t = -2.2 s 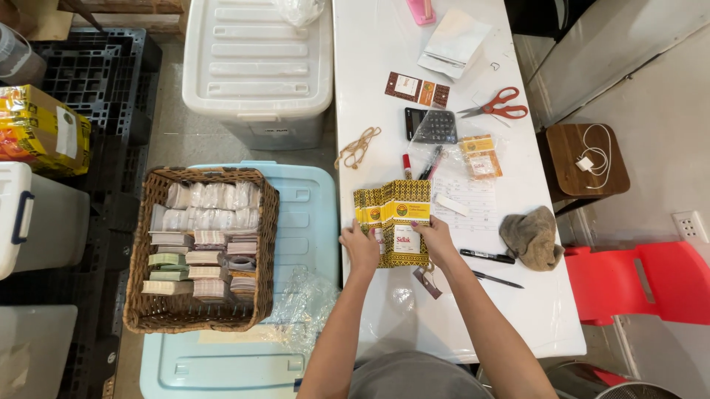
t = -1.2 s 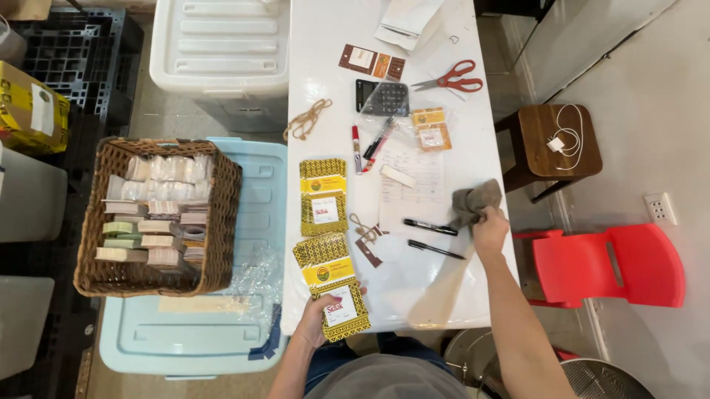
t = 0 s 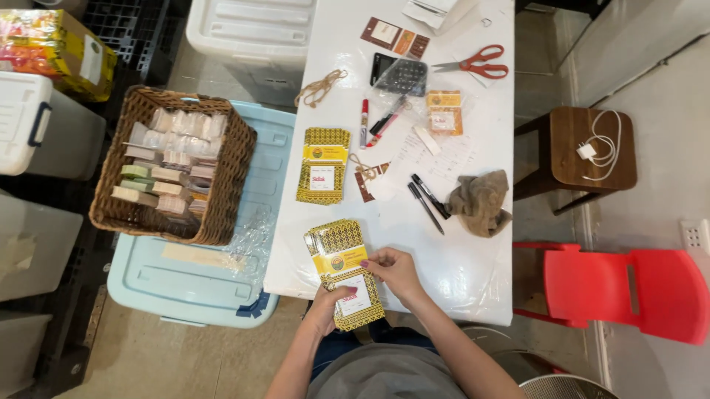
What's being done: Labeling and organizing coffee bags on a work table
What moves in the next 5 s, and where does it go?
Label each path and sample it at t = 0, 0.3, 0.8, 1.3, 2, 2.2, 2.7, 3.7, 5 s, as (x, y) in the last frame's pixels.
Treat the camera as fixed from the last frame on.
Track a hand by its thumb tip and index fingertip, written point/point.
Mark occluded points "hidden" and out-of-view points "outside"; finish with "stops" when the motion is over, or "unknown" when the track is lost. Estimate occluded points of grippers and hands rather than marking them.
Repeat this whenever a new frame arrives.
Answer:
thick stack of yellow patterned coffee bags: (345, 274) (363, 273) (368, 275) (362, 273) (365, 274) (368, 275) (369, 273) (364, 272) (361, 269)
small stack of yellow patterned coffee bags: hidden hidden (444, 259) (408, 278) (423, 283) (429, 280) (430, 283) (427, 277) (418, 287)
left hand: (357, 291)/(355, 269) (365, 288)/(369, 272) (375, 289)/(369, 271) (388, 289)/(379, 268) (392, 291)/(381, 269) (385, 290)/(374, 270) (395, 290)/(384, 267) (380, 285)/(369, 266) (383, 284)/(372, 266)
right hand: (363, 262)/(368, 261) (381, 264)/(383, 264) (458, 255)/(448, 250) (411, 265)/(406, 265) (415, 266)/(409, 266) (436, 267)/(422, 262) (415, 266)/(412, 268) (433, 260)/(424, 247) (415, 264)/(409, 267)

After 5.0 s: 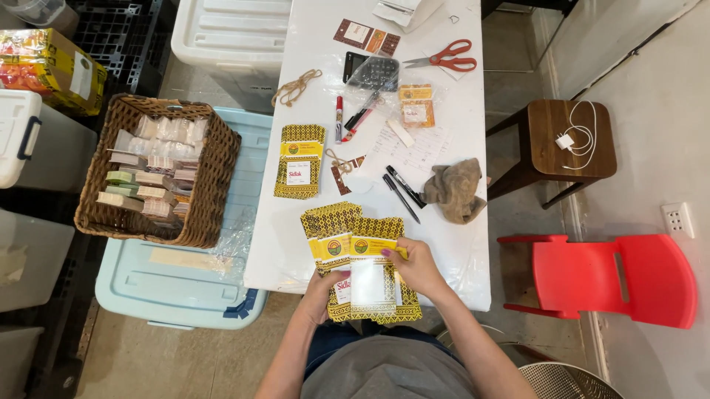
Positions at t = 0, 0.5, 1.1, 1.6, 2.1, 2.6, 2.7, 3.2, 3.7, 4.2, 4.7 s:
thick stack of yellow patterned coffee bags: (334, 258) (348, 264) (339, 264) (344, 265) (347, 266) (329, 267) (324, 268) (329, 274) (338, 271) (344, 266) (337, 265)
small stack of yellow patterned coffee bags: (388, 272) (400, 272) (411, 259) (397, 276) (405, 275) (415, 265) (433, 259) (426, 262) (434, 269) stops
left hand: (354, 272)/(346, 256) (364, 280)/(354, 255) (350, 276)/(340, 257) (362, 277)/(352, 258) (359, 277)/(347, 256) (347, 276)/(334, 256) (341, 276)/(328, 258) (343, 286)/(336, 265) (350, 282)/(345, 260) (358, 279)/(354, 260) (348, 270)/(338, 262)
right hand: (386, 251)/(380, 254) (375, 262)/(378, 252) (419, 245)/(401, 240) (382, 258)/(372, 257) (393, 254)/(384, 250) (417, 250)/(409, 235) (430, 250)/(420, 210) (425, 251)/(428, 211) (442, 229)/(471, 207) (418, 219)/(432, 212) (390, 246)/(404, 227)

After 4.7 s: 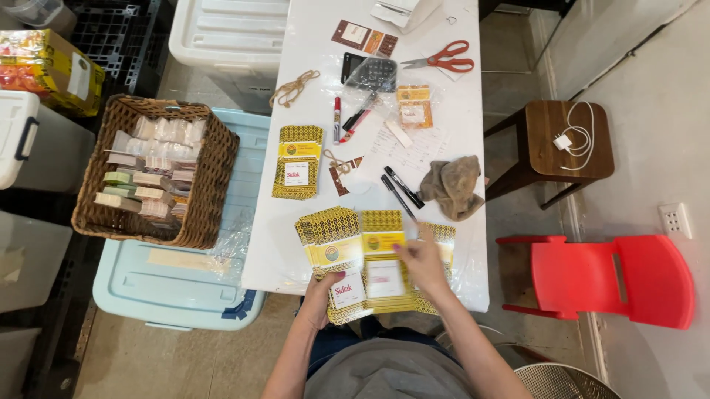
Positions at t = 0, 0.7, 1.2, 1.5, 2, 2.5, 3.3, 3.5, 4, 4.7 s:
thick stack of yellow patterned coffee bags: (336, 264) (323, 264) (316, 268) (319, 269) (322, 274) (314, 272) (320, 270) (333, 269) (336, 267) (316, 270)
small stack of yellow patterned coffee bags: (386, 260) (381, 259) (399, 254) (386, 274) (379, 274) (385, 270) (387, 272) (375, 281) (374, 274) (380, 265)
left hand: (347, 270)/(338, 261) (339, 273)/(328, 256) (340, 278)/(324, 258) (347, 280)/(332, 261) (341, 281)/(328, 266) (322, 280)/(309, 268) (335, 278)/(323, 262) (350, 279)/(339, 261) (352, 276)/(340, 259) (333, 280)/(319, 260)
right hand: (389, 245)/(403, 226) (395, 244)/(384, 242) (405, 241)/(423, 205) (368, 258)/(370, 244) (379, 260)/(364, 253) (390, 252)/(399, 211) (387, 262)/(369, 235) (374, 266)/(363, 225) (355, 261)/(360, 264) (388, 252)/(390, 216)

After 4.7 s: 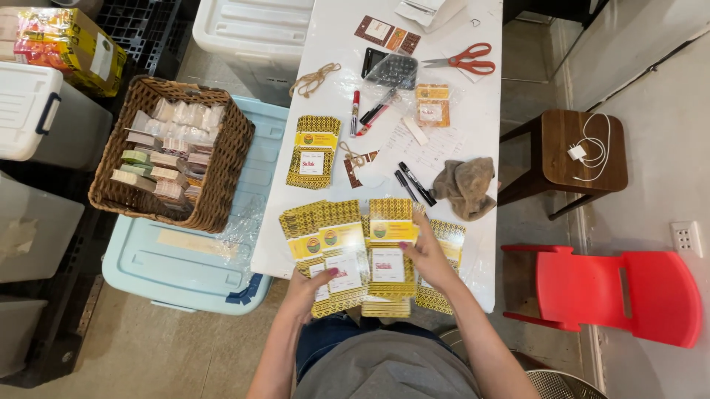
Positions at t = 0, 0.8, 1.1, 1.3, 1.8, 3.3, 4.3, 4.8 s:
thick stack of yellow patterned coffee bags: (325, 258) (319, 264) (332, 263) (326, 262) (326, 264) (319, 242) (314, 231) (317, 229)
small stack of yellow patterned coffee bags: (389, 257) (385, 266) (378, 270) (369, 268) (381, 263) (377, 244) (390, 245) (387, 251)
left hand: (342, 268)/(328, 249) (335, 274)/(322, 257) (351, 275)/(337, 255) (349, 271)/(335, 254) (345, 277)/(332, 256) (339, 241)/(325, 238) (325, 242)/(322, 228) (325, 236)/(327, 227)
right hand: (398, 245)/(403, 209) (393, 252)/(405, 208) (357, 266)/(355, 259) (366, 254)/(361, 255) (374, 250)/(364, 244) (381, 234)/(421, 183) (393, 243)/(412, 231) (390, 251)/(421, 231)

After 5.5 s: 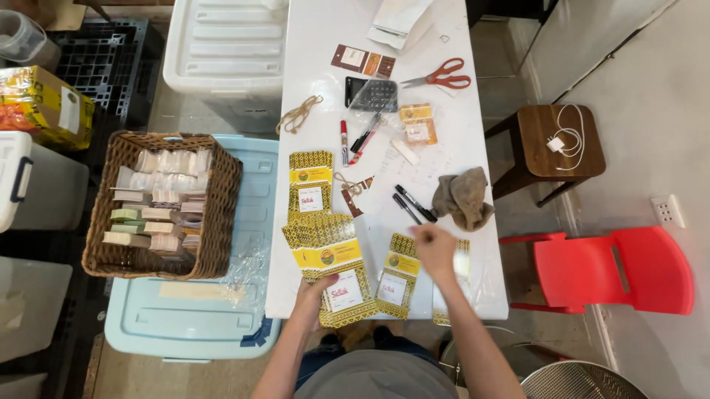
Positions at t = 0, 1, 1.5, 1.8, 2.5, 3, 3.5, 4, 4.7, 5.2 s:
thick stack of yellow patterned coffee bags: (333, 269) (304, 278) (293, 276) (301, 281) (289, 278) (276, 276) (283, 278) (277, 276) (276, 277) (271, 279)
small stack of yellow patterned coffee bags: hidden (357, 293) (360, 284) (354, 297) (352, 287) (334, 293) (338, 288) (327, 293) (330, 294) (338, 293)
left hand: (337, 279)/(330, 260) (311, 289)/(308, 265) (299, 286)/(295, 266) (308, 292)/(306, 268) (294, 282)/(286, 264) (295, 282)/(288, 265) (294, 285)/(286, 268) (297, 286)/(288, 268) (299, 286)/(291, 266) (279, 282)/(268, 266)
right hand: (417, 233)/(410, 233) (329, 269)/(337, 266) (367, 261)/(367, 243) (323, 274)/(335, 261) (358, 266)/(343, 263) (339, 273)/(327, 261) (345, 269)/(323, 263) (330, 273)/(330, 284) (324, 273)/(324, 276) (342, 271)/(324, 267)

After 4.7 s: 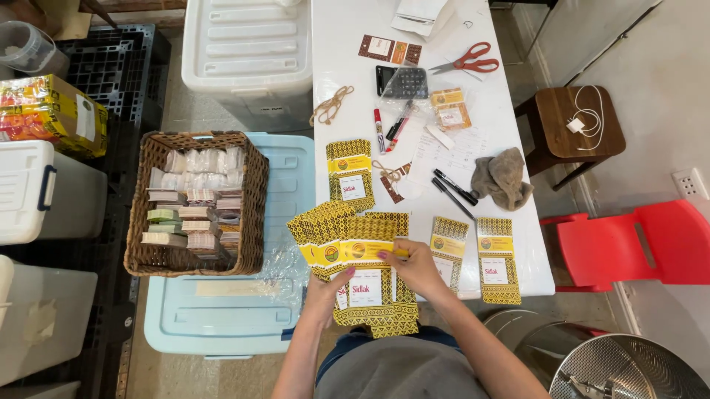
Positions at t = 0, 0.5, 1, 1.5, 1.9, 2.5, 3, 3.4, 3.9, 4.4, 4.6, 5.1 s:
thick stack of yellow patterned coffee bags: (334, 262) (328, 265) (323, 264) (341, 264) (324, 263) (329, 262) (331, 265) (345, 265) (302, 245) (334, 238) (341, 245) (373, 248)
small stack of yellow patterned coffee bags: (389, 275) (401, 272) (401, 271) (395, 275) (398, 267) (386, 277) (397, 270) (399, 278) (380, 252) (366, 254) (377, 247) (399, 258)
left hand: (359, 269)/(345, 251) (338, 266)/(322, 253) (334, 274)/(325, 257) (359, 272)/(350, 254) (334, 272)/(324, 254) (351, 270)/(343, 253) (344, 276)/(335, 256) (362, 279)/(354, 256) (317, 251)/(303, 237) (348, 243)/(340, 232) (354, 253)/(349, 240) (379, 258)/(376, 244)
right hand: (382, 255)/(382, 258) (403, 250)/(384, 248) (399, 249)/(412, 201) (372, 254)/(376, 261) (396, 248)/(412, 206) (376, 255)/(371, 248) (403, 251)/(379, 250) (370, 255)/(372, 255) (389, 243)/(414, 188) (369, 261)/(366, 247) (381, 250)/(383, 240) (407, 255)/(421, 234)

